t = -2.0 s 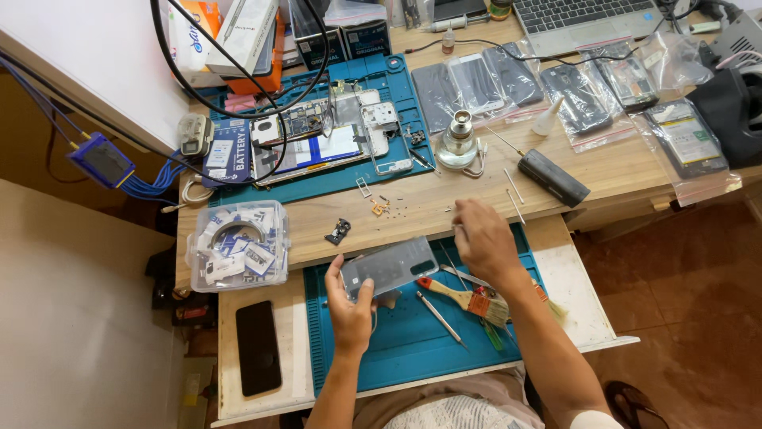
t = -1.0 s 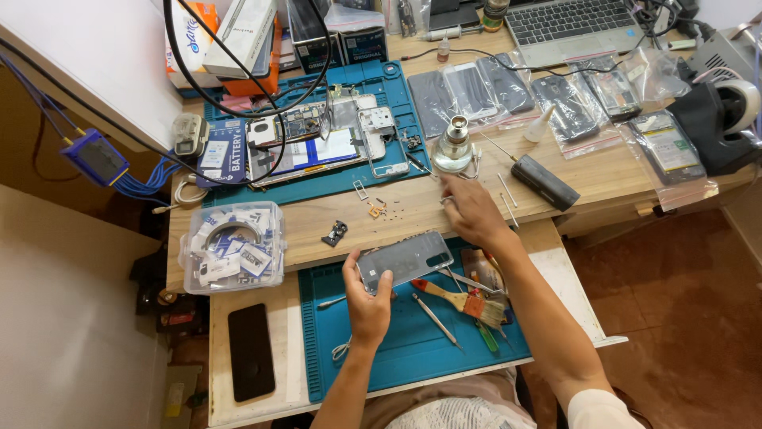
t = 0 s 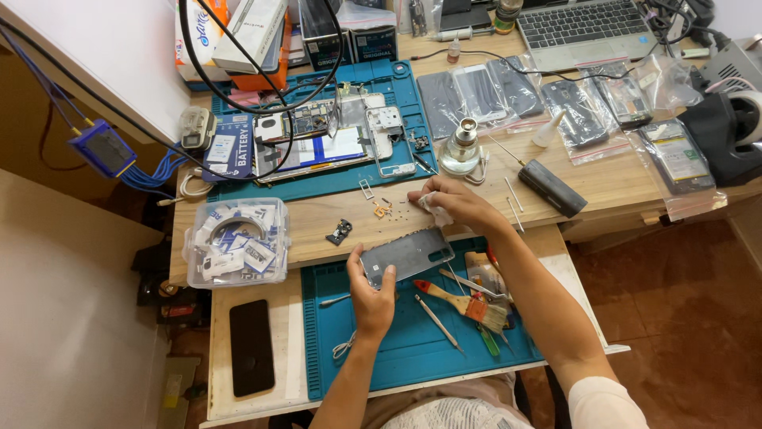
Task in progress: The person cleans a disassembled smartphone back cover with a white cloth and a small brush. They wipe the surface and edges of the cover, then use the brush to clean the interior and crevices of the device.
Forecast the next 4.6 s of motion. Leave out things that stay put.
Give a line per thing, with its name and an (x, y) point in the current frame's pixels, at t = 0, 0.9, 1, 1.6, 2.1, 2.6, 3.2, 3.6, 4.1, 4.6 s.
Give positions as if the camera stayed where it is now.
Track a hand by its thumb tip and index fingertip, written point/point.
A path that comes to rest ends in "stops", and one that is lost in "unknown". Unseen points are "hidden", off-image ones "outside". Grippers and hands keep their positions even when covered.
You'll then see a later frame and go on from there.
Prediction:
gray smartphone back cover: (406, 256) (424, 236) (427, 234) (407, 237) stops
crumpled white cloth: (436, 211) (485, 214) (485, 215) hidden hidden hidden hidden hidden hidden (458, 229)
left hand: (391, 267)/(360, 242) (430, 262)/(400, 232) (436, 263)/(407, 235) (465, 247)/(453, 221) (454, 237)/(448, 223) stops
right hand: (426, 200)/(421, 202) (470, 215)/(467, 209) (470, 215)/(467, 209) (458, 218)/(458, 217) (448, 208)/(451, 207) (448, 207)/(450, 205) (446, 205)/(448, 203) (448, 210)/(450, 207) (445, 204)/(447, 202) (458, 220)/(460, 219)

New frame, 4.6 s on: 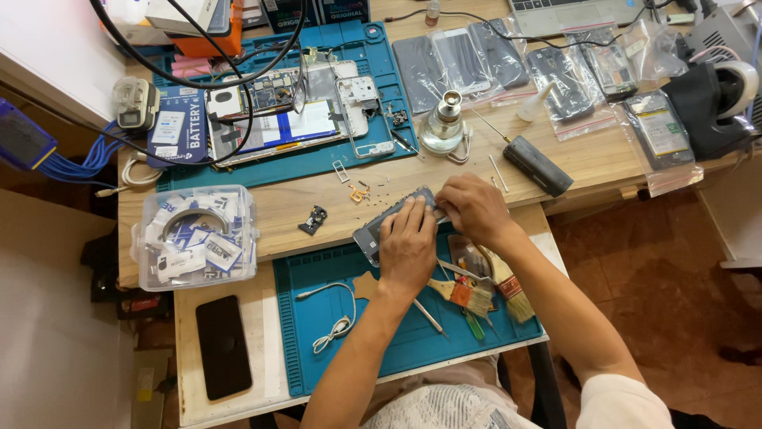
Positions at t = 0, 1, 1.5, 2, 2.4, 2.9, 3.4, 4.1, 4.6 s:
gray smartphone back cover: (385, 223) (387, 223) (407, 244) (409, 255) (374, 261) (313, 261) (320, 264) (352, 283) (360, 286)
crumpled white cloth: (439, 213) (478, 191) (461, 178) stops
silver pen-shaped craft knife: (425, 313) (425, 313) (425, 313) (425, 313) (425, 313) (425, 313) (413, 304) (449, 253) (437, 246)
left hand: (435, 224)/(431, 209) (432, 226)/(429, 210) (387, 237)/(392, 214) (395, 242)/(365, 210) (344, 231)/(361, 196) (262, 239)/(295, 203) (275, 238)/(305, 205) (314, 252)/(356, 225) (320, 253)/(378, 239)
right hand: (440, 203)/(441, 203) (458, 190)/(460, 184) (484, 183)/(472, 184) (421, 258)/(417, 241) (509, 179)/(504, 209) (468, 225)/(450, 209) (426, 324)/(424, 307) (434, 252)/(417, 242) (404, 243)/(402, 233)

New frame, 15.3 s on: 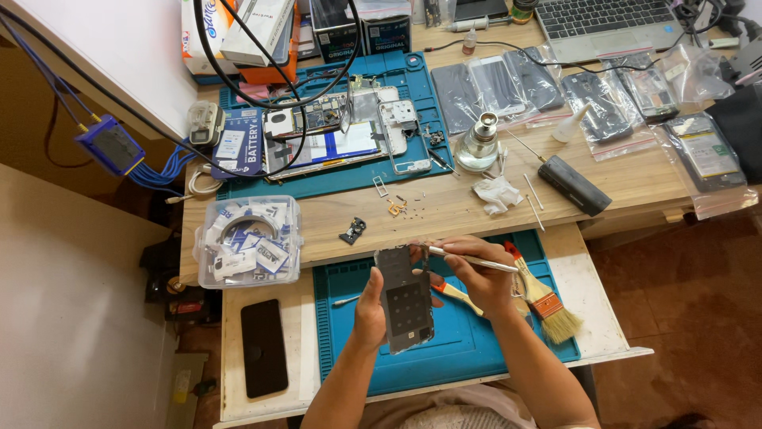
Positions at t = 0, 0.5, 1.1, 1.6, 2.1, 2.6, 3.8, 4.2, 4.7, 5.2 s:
gray smartphone back cover: (405, 298) (404, 297) (406, 297) (404, 298) (407, 297) (406, 297) (408, 299) (409, 298) (411, 272) (409, 273)
silver pen-shaped craft knife: (473, 260) (473, 259) (475, 258) (474, 259) (478, 257) (475, 259) (470, 258) (470, 258) (500, 241) (486, 255)
left hand: (371, 265)/(422, 259) (372, 268)/(423, 255) (372, 266)/(425, 260) (372, 267)/(423, 257) (373, 265)/(428, 260) (373, 268)/(425, 255) (373, 267)/(427, 260) (375, 266)/(429, 256) (435, 279)/(404, 241) (433, 281)/(401, 243)
right hand: (447, 255)/(445, 248) (446, 256)/(444, 249) (449, 253)/(445, 246) (444, 256)/(443, 249) (449, 254)/(446, 245) (446, 253)/(443, 246) (440, 255)/(441, 249) (443, 254)/(443, 247) (484, 232)/(478, 223) (466, 251)/(458, 239)

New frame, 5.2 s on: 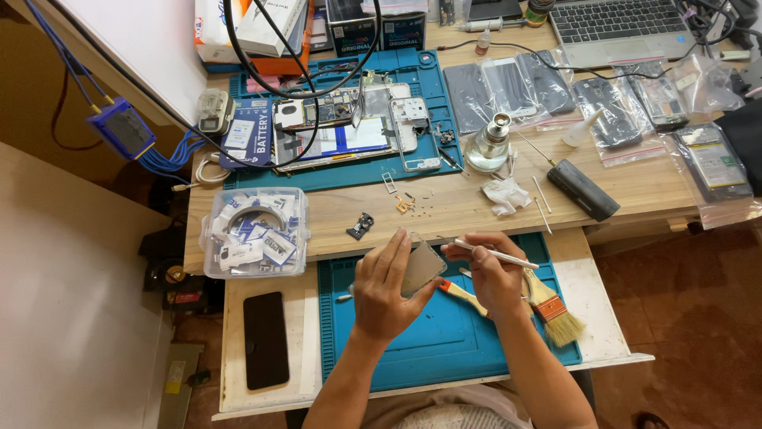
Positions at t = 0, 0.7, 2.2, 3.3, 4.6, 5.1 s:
gray smartphone back cover: (419, 269) (418, 268) (428, 281) (419, 294) stops
left hand: (442, 278)/(412, 238) (442, 277)/(402, 233) (454, 304)/(434, 254) (392, 267)/(430, 246) stops
right hand: (476, 250)/(468, 238) (491, 247)/(468, 237) (467, 253)/(468, 249) (455, 257)/(454, 249) (460, 257)/(458, 249) (459, 254)/(458, 245)

